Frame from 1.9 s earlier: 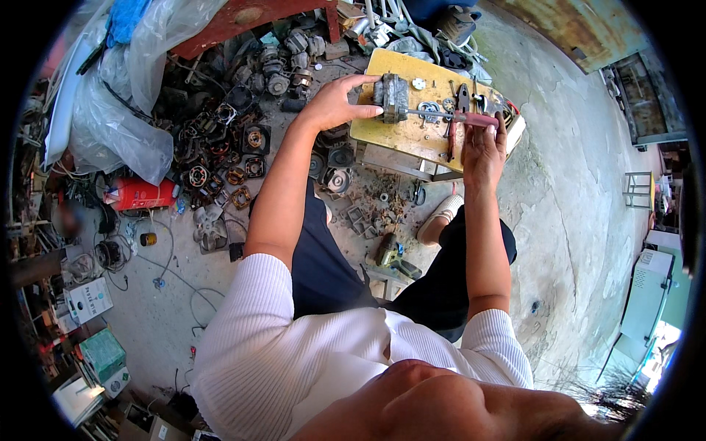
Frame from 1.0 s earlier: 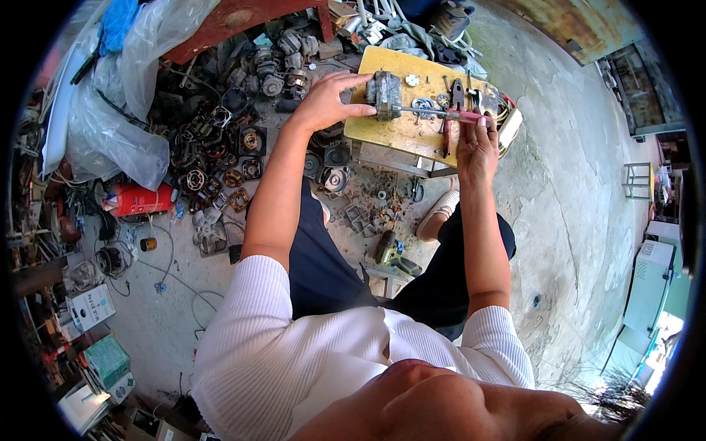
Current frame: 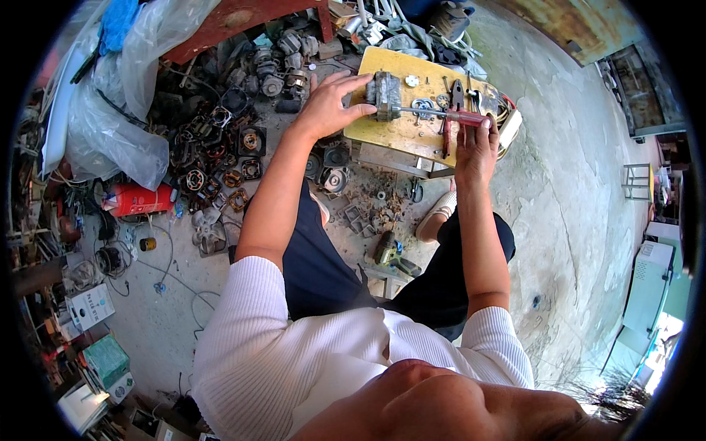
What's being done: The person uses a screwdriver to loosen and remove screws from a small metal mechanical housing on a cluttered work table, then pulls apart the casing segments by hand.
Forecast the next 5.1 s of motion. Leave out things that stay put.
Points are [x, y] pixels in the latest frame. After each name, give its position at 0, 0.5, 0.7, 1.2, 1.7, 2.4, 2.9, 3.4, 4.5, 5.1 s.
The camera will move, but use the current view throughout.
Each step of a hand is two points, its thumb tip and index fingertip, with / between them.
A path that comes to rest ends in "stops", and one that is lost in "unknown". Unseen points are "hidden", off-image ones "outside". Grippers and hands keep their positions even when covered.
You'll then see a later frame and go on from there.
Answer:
right hand: [487, 122]/[487, 115] [488, 123]/[491, 113] [489, 122]/[489, 116] [490, 123]/[489, 115] [490, 123]/[489, 113] [490, 122]/[492, 112] [487, 121]/[492, 113] [488, 121]/[494, 110] [491, 114]/[488, 112] [495, 106]/[489, 108]

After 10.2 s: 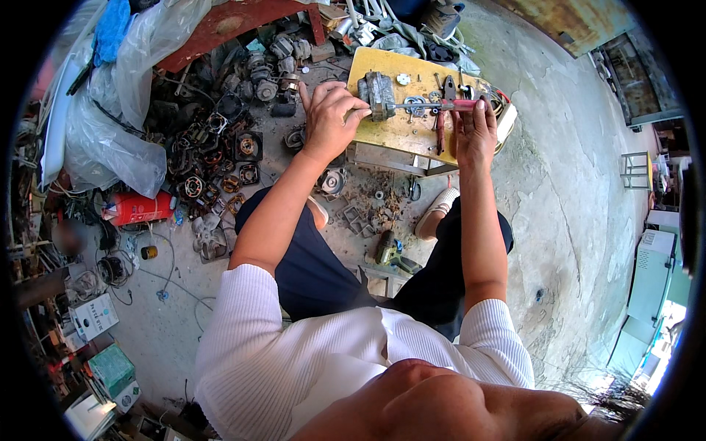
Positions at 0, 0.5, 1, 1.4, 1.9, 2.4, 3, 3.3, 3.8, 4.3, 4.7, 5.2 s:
red-handled screwdriver: [441, 105] [442, 109] [442, 106] [442, 104] [442, 103] [443, 105] [442, 107] [440, 104] [449, 101] [454, 96] [422, 114] [422, 114]
left hand: [364, 112]/[362, 110] [365, 112]/[363, 111] [365, 112]/[362, 110] [366, 112]/[362, 111] [365, 112]/[362, 111] [365, 112]/[362, 110] [363, 113]/[364, 110] [363, 112]/[363, 110] [366, 109]/[366, 108] [370, 114]/[362, 106] [319, 72]/[319, 70] [323, 74]/[320, 72]
right hand: [480, 104]/[480, 95] [481, 105]/[480, 97] [484, 105]/[480, 94] [483, 105]/[481, 93] [481, 106]/[481, 95] [483, 107]/[482, 98] [485, 104]/[482, 106] [486, 102]/[482, 100] [487, 103]/[485, 93] [472, 106]/[478, 108] [400, 159]/[422, 114] [436, 97]/[450, 92]

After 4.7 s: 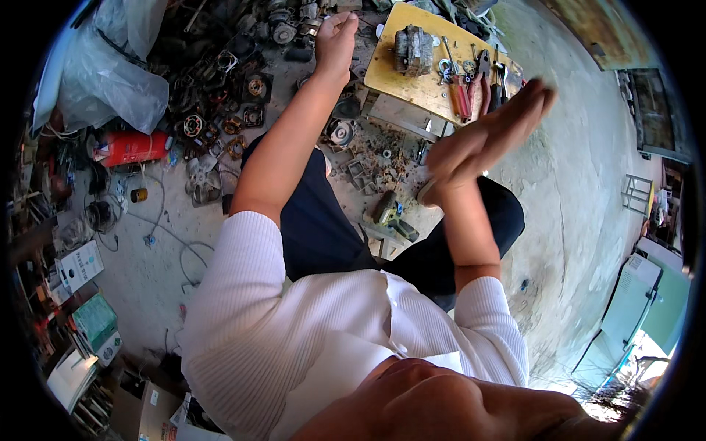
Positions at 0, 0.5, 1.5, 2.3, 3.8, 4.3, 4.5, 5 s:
red-handled screwdriver: [456, 79] [456, 79] [483, 74] stops
left hand: [356, 17]/[354, 15] [360, 18]/[356, 17] [397, 66]/[394, 57] stops
right hand: [448, 114]/[481, 75] [477, 66]/[490, 65] [521, 74]/[513, 73] [509, 71]/[495, 78] [518, 83]/[517, 71] stops

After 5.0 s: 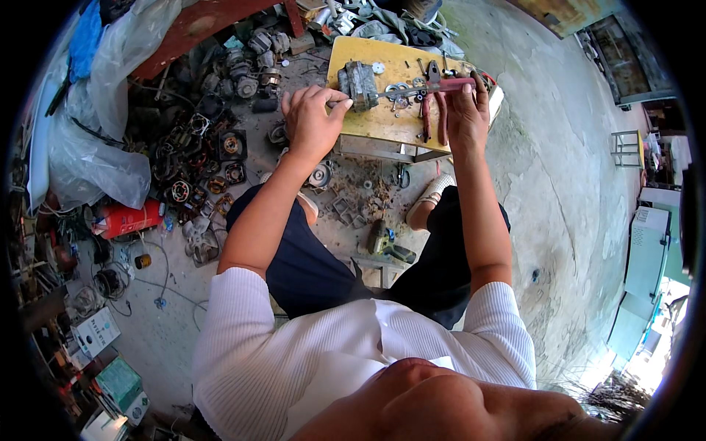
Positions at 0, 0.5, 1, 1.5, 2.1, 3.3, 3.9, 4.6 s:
left hand: [347, 104]/[340, 101] [347, 104]/[339, 102] [347, 103]/[339, 101] [347, 104]/[339, 102] [347, 102]/[339, 102] [346, 102]/[337, 99] [345, 101]/[336, 99] [344, 106]/[332, 117]

